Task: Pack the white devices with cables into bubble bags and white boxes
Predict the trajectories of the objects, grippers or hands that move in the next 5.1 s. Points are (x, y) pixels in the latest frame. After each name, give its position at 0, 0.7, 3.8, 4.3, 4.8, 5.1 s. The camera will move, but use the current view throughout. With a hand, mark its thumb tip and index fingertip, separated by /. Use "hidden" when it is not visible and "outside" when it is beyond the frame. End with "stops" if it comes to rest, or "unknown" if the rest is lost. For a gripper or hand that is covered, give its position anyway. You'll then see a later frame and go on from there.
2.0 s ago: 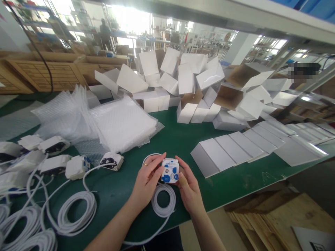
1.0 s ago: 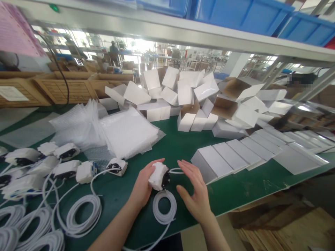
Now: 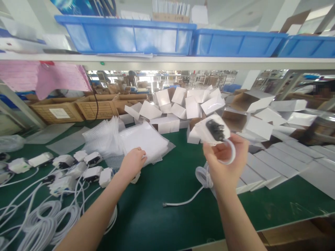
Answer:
white device with coiled cable: (213, 130) (175, 195) (149, 185) (146, 183) (146, 181) (148, 181)
clear bubble bag: (145, 142) (157, 172) (166, 206) (163, 198) (161, 202) (166, 196)
left hand: (150, 155)/(146, 157) (167, 181)/(164, 191) (143, 207)/(152, 207) (142, 203)/(147, 207) (142, 205)/(151, 208) (146, 196)/(149, 202)
right hand: (202, 145)/(223, 138) (183, 205)/(182, 190) unknown

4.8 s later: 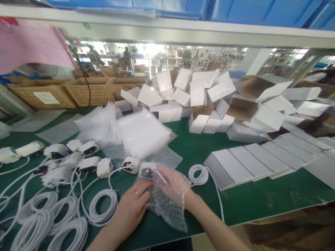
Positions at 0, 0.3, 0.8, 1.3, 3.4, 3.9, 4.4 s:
white device with coiled cable: (147, 172) (149, 172) (148, 171) (150, 176) hidden hidden (213, 173)
clear bubble bag: (165, 195) (170, 188) (168, 180) (168, 183) hidden hidden (222, 183)
white cardboard box: (198, 121) (198, 121) (198, 121) (198, 121) (213, 131) (154, 178) (157, 184)
left hand: (144, 198)/(154, 200) (147, 187)/(151, 193) (151, 189)/(154, 190) (151, 182)/(155, 169) (203, 140)/(203, 141) (175, 186)/(175, 201) (148, 197)/(134, 165)
right hand: (159, 185)/(155, 179) (198, 187)/(194, 185) (163, 189)/(157, 189) (163, 184)/(163, 191) unknown

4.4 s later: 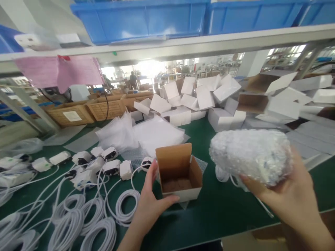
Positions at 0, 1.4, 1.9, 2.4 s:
white device with coiled cable: (238, 153) hidden hidden (168, 182)
clear bubble bag: (250, 155) hidden hidden (163, 175)
white cardboard box: (179, 178) (185, 169) (179, 171) (169, 175)
left hand: (173, 192)/(154, 162) (174, 217)/(173, 196) unknown

